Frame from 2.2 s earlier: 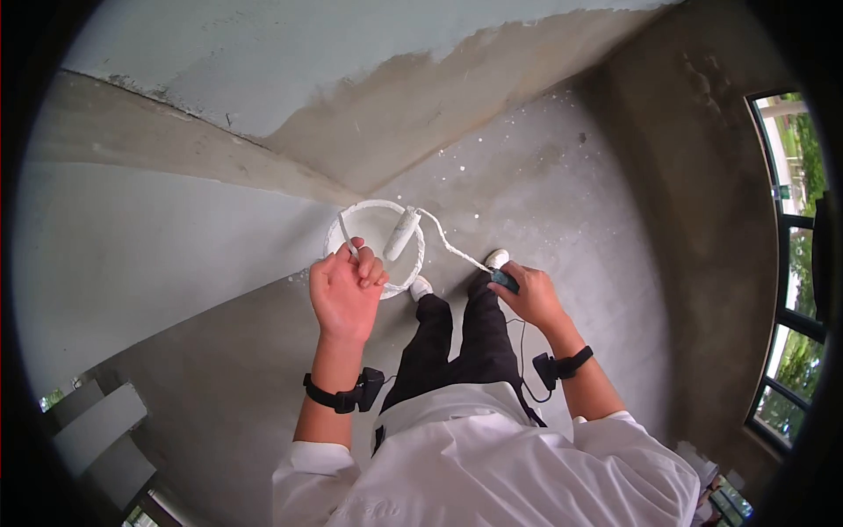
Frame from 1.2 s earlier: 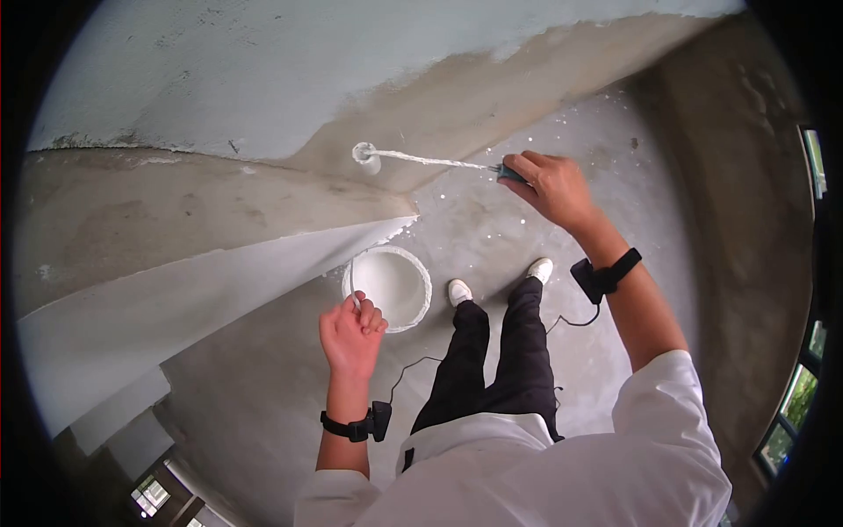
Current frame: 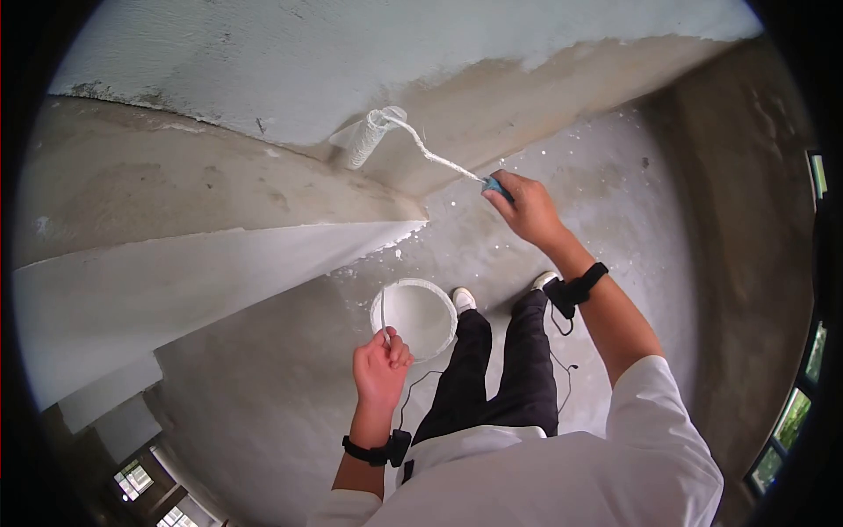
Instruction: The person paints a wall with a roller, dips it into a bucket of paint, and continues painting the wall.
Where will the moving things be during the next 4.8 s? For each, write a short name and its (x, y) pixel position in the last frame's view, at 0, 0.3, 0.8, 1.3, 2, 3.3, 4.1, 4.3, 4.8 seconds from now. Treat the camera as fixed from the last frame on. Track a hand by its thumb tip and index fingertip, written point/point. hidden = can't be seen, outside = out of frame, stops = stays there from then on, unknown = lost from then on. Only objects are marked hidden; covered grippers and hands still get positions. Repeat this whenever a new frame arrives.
paint roller with teal handle: (424, 150) (387, 146) (382, 159) (366, 155) (381, 155) (394, 149) (373, 134) (389, 143) (375, 136)
white paint bucket: (414, 320) (411, 331) (404, 341) (401, 338) (402, 338) (414, 323) stops
left hand: (373, 342)/(394, 337) (373, 352)/(392, 348) (369, 365)/(387, 361) (369, 361)/(386, 357) (369, 353)/(383, 353) (374, 344)/(392, 343) stops
right hand: (485, 194)/(495, 187) (429, 202)/(440, 199) (409, 213)/(419, 213) (397, 217)/(409, 220) (412, 211)/(423, 214) (417, 211)/(423, 226) (411, 205)/(422, 220) stops

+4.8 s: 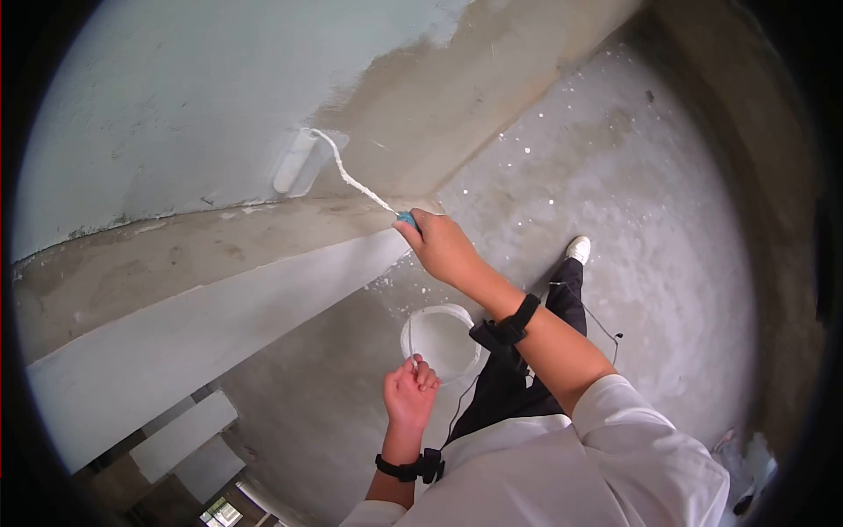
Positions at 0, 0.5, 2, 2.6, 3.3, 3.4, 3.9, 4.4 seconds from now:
paint roller with teal handle: (340, 166) (348, 166) (412, 132) (407, 134) (397, 150) (416, 122) (446, 119) (439, 113)
right hand: (401, 226)/(421, 236) (408, 222)/(428, 229) (457, 188)/(469, 202) (418, 191)/(414, 225) (423, 207)/(428, 240) (443, 188)/(452, 210) (475, 165)/(493, 176) (474, 165)/(495, 174)

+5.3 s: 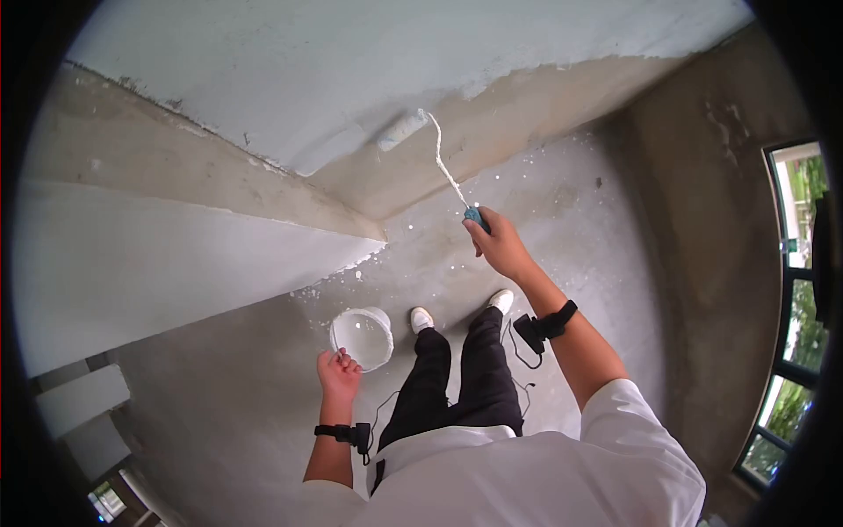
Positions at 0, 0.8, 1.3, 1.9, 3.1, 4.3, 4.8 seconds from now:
paint roller with teal handle: (439, 155) (370, 126) (316, 143) (332, 132) (381, 127) (383, 128) (433, 122)
white paint bucket: (361, 339) (320, 394) (335, 382) (337, 383) (330, 384) (331, 387) (316, 388)
left hand: (329, 350)/(342, 353) (296, 396)/(306, 397) (312, 391)/(322, 388) (319, 393)/(327, 389) (309, 390)/(319, 387) (310, 393)/(320, 390) (297, 401)/(306, 398)
right hand: (470, 221)/(477, 227) (434, 125)/(451, 107) (332, 113)/(344, 96) (347, 107)/(348, 93) (430, 133)/(450, 121) (430, 133)/(449, 121) (480, 157)/(505, 158)

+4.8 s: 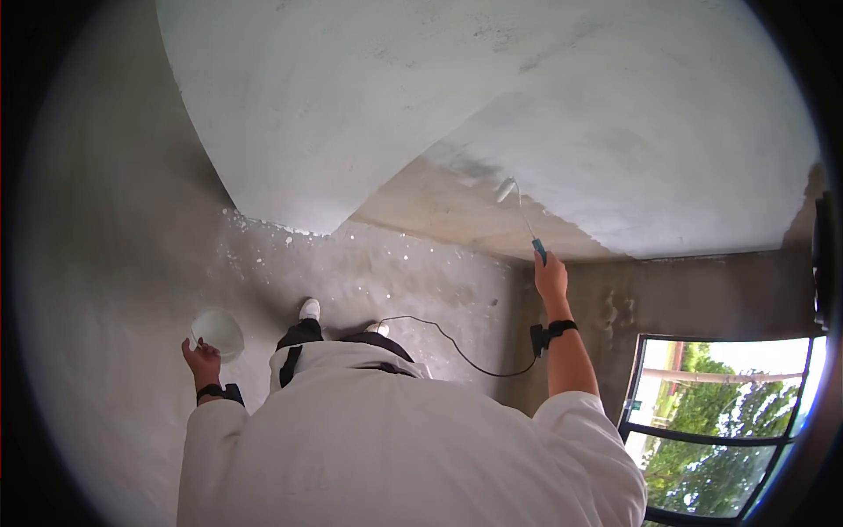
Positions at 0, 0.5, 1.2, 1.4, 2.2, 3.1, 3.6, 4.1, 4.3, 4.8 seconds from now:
paint roller with teal handle: (522, 211) (508, 231) (505, 204) (492, 196) (522, 216) (525, 218) (542, 218) (548, 218) (542, 219) (507, 203)
white paint bucket: (217, 335) (233, 343) (291, 358) (300, 368) (282, 361) (285, 374) (300, 368) (302, 380) (307, 381) (309, 399)
left hand: (187, 337)/(200, 339) (190, 340)/(206, 345) (240, 380)/(257, 376) (249, 396)/(267, 392) (235, 394)/(249, 388) (242, 402)/(259, 398) (251, 395)/(269, 390) (254, 403)/(272, 399) (264, 415)/(281, 406) (272, 424)/(286, 415)
right hand: (534, 253)/(542, 262) (513, 276)/(513, 285) (521, 233)/(526, 237) (510, 226)/(516, 230) (535, 248)/(537, 251) (525, 246)/(515, 257) (543, 244)/(535, 254) (555, 244)/(548, 253) (557, 246)/(551, 255) (524, 218)/(521, 227)

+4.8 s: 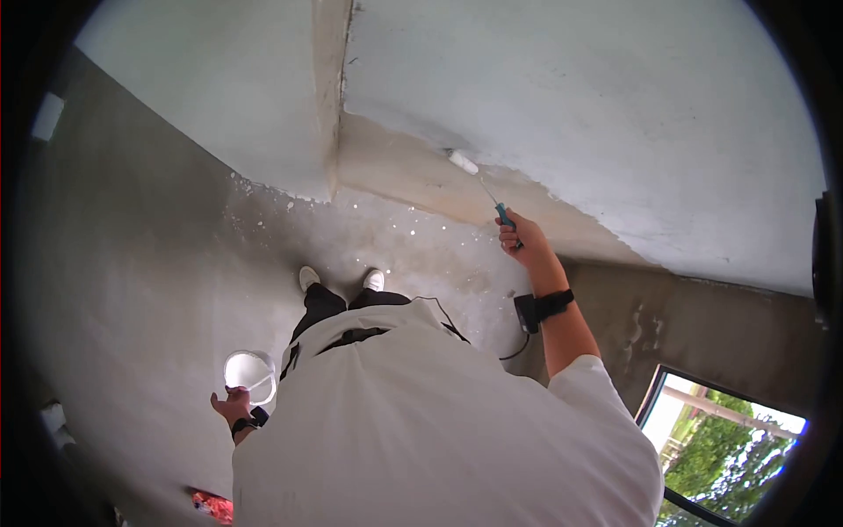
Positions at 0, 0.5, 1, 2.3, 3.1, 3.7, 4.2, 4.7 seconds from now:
paint roller with teal handle: (483, 186) (478, 185) (479, 189) (485, 184) (440, 179) (462, 171) (436, 172) (413, 169)
white paint bucket: (250, 375) (239, 364) (232, 345) (236, 349) (234, 343) (231, 350) (229, 348) (216, 350)
left hand: (211, 392)/(225, 387) (208, 382)/(220, 377) (200, 360)/(211, 358) (210, 361)/(220, 359) (206, 352)/(216, 352) (205, 357)/(215, 356) (203, 357)/(213, 355) (190, 357)/(200, 356)
right hand: (508, 208)/(500, 221) (509, 203)/(500, 214) (510, 209)/(500, 222) (511, 209)/(500, 227) (468, 200)/(459, 216) (498, 202)/(484, 217) (473, 199)/(461, 216) (448, 188)/(437, 204)

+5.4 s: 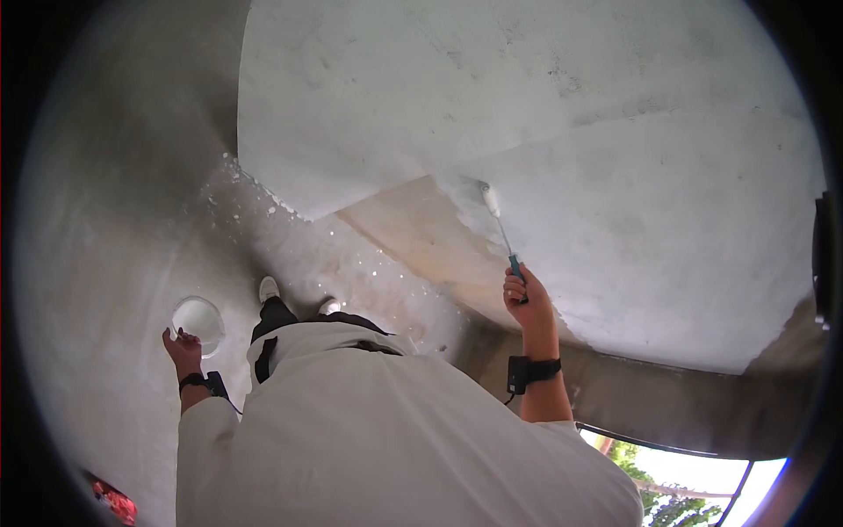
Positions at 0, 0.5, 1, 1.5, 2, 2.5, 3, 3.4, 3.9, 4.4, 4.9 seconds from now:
paint roller with teal handle: (502, 229) (476, 230) (481, 213) (485, 236) (474, 212) (442, 192) (404, 205) (398, 204) (398, 200) (445, 199) (475, 195)
white paint bucket: (199, 325) (198, 329) (187, 314) (204, 320) (206, 337) (199, 348) (164, 325) (184, 309) (188, 300) (190, 314) (195, 317)
left hand: (166, 328)/(178, 329) (155, 320)/(171, 325) (143, 311)/(158, 318) (155, 324)/(170, 330) (152, 333)/(171, 340) (136, 341)/(157, 348) (109, 330)/(130, 337) (127, 300)/(148, 311) (134, 294)/(154, 306) (137, 304)/(155, 316) (151, 316)/(168, 324)
right hand: (518, 258)/(509, 266) (473, 273)/(467, 285) (483, 264)/(489, 268) (476, 276)/(480, 281) (471, 255)/(473, 261) (425, 234)/(421, 243) (386, 235)/(387, 239) (375, 237)/(372, 241) (368, 231)/(361, 246) (429, 228)/(415, 242) (463, 220)/(456, 236)

